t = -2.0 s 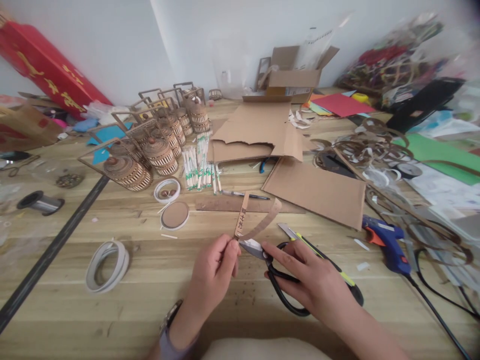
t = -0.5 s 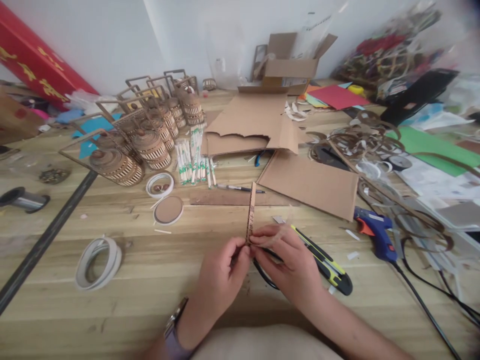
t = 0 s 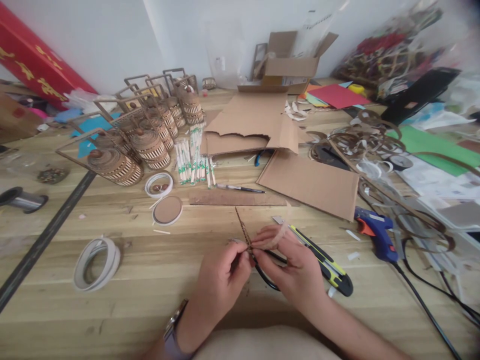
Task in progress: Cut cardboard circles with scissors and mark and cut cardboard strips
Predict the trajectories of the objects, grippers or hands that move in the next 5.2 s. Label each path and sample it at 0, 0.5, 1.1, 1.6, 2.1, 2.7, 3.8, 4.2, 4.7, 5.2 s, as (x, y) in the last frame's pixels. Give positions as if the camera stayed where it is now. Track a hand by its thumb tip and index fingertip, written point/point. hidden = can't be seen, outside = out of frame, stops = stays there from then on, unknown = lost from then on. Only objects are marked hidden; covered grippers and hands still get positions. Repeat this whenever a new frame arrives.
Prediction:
thin brown paper liner strip: (278, 235) (281, 228) (293, 235) (293, 230) (294, 242) (291, 230) (299, 240) (308, 226) (309, 224) (299, 228)
left hand: (243, 251)/(251, 258) (251, 253)/(255, 263) (249, 252)/(254, 258) (248, 252)/(254, 265) (243, 248)/(255, 247) (246, 245)/(257, 248) (252, 248)/(261, 245) (250, 249)/(260, 250) (248, 248)/(260, 246) (246, 247)/(255, 247)
right hand: (256, 245)/(252, 255) (259, 248)/(254, 253) (263, 251)/(256, 259) (267, 247)/(262, 256) (257, 249)/(250, 259) (254, 250)/(252, 254) (260, 249)/(256, 254) (268, 242)/(261, 247) (266, 243)/(258, 245) (261, 245)/(255, 249)

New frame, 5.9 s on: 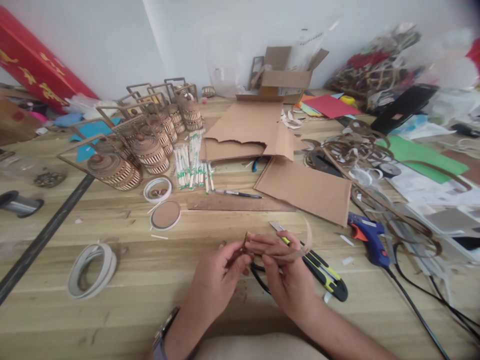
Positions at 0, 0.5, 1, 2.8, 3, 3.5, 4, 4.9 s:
black-handled scissors: (258, 268) (258, 268) (258, 268) (258, 268) (258, 268) (258, 268) (258, 268) (274, 263)
narrow corrugated cardboard strip: (244, 248) (248, 250) (253, 244) (289, 294) (282, 298) (246, 298) (216, 244) (205, 235)
thin brown paper liner strip: (307, 242) (306, 221) hidden hidden hidden hidden hidden hidden
left hand: (246, 253)/(253, 251) (246, 255)/(254, 260) (244, 253)/(246, 260) (243, 266)/(243, 263) (253, 277)/(259, 273) (194, 288)/(198, 306) (196, 244)/(192, 227) (264, 280)/(269, 263)
right hand: (264, 251)/(252, 252) (270, 236)/(262, 240) outside/(436, 186) outside outside/(451, 293) (290, 266)/(283, 269) (272, 266)/(263, 258) (319, 202)/(305, 192)

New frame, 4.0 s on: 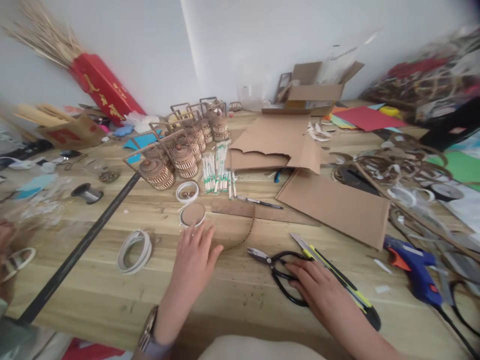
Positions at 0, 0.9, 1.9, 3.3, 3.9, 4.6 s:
black-handled scissors: (279, 267) (293, 274) (231, 200) (184, 260) stops
narrow corrugated cardboard strip: (241, 240) (208, 212) stops
rectangular cardboard sheet: (334, 206) (330, 197) (283, 263) (264, 280) (276, 266) (268, 237)
translucent brown ruler: (263, 212) (263, 212) hidden (262, 210) (267, 181) (271, 277)
left hand: (218, 243)/(215, 228) (282, 291)/(288, 275) (223, 205)/(222, 206) (233, 316)/(243, 270) (249, 286)/(253, 252) (229, 264)/(230, 239)
right hand: (291, 278)/(282, 269) (349, 220)/(333, 207) (355, 312)/(320, 277) (314, 232)/(306, 225) (308, 191)/(301, 190) (315, 306)/(294, 268)

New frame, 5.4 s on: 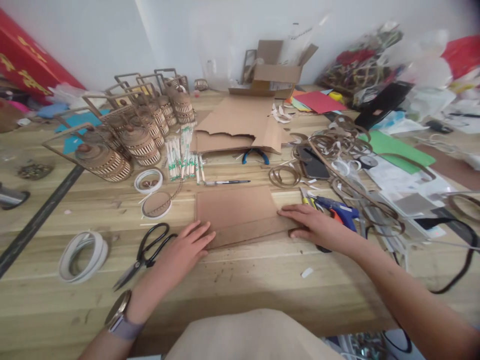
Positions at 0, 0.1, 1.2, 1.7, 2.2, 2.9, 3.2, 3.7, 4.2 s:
left hand: (201, 246)/(213, 234) (199, 245)/(211, 234) (194, 241)/(212, 236) (201, 243)/(213, 238) stops

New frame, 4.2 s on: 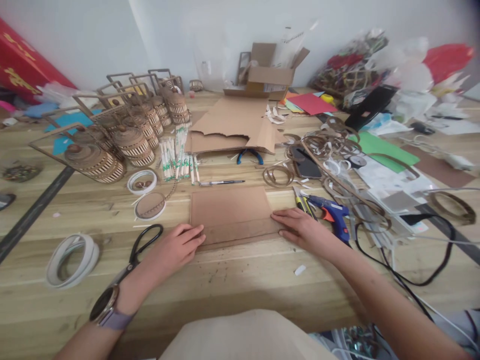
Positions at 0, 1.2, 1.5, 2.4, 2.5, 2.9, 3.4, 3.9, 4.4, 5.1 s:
black and clear pen: (223, 182) (223, 182) (223, 182) (221, 181) (235, 174) (298, 237) (284, 243) stops
left hand: (193, 245)/(205, 239) (205, 228)/(228, 233) (212, 226)/(242, 230) (225, 230)/(246, 230) (231, 236)/(239, 231) (229, 236)/(241, 229) (220, 224)/(253, 228) (215, 239)/(256, 228) (215, 240)/(257, 229) (213, 242)/(256, 229)
right hand: (281, 228)/(267, 219) (277, 228)/(263, 220) (278, 228)/(264, 219) (228, 184)/(229, 181) (244, 182)/(242, 179) (277, 218)/(269, 219) (270, 232)/(266, 233) stops

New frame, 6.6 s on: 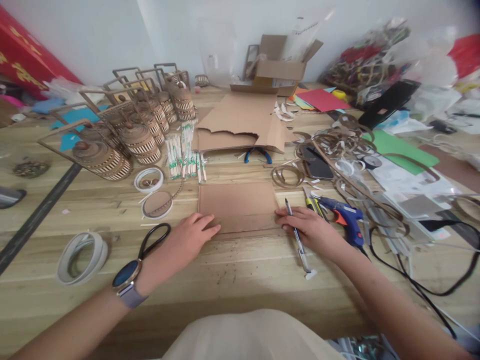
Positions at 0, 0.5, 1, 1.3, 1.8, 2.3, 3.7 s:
translucent brown ruler: (245, 223) (244, 224) (244, 223) (246, 224) (247, 223) (251, 227) (266, 220)
black and clear pen: (297, 236) (298, 237) (298, 235) (297, 234) (299, 235) (298, 234) (281, 236)
left hand: (201, 233)/(219, 227) (195, 232)/(215, 229) (196, 233)/(216, 231) (199, 234)/(216, 231) (208, 230)/(215, 238) (232, 223)/(272, 225) (230, 226)/(275, 221)
right hand: (286, 223)/(276, 226) (286, 226)/(277, 228) (287, 225)/(277, 228) (286, 225)/(277, 227) (287, 225)/(278, 228) (286, 225)/(276, 227) (269, 232)/(266, 236)

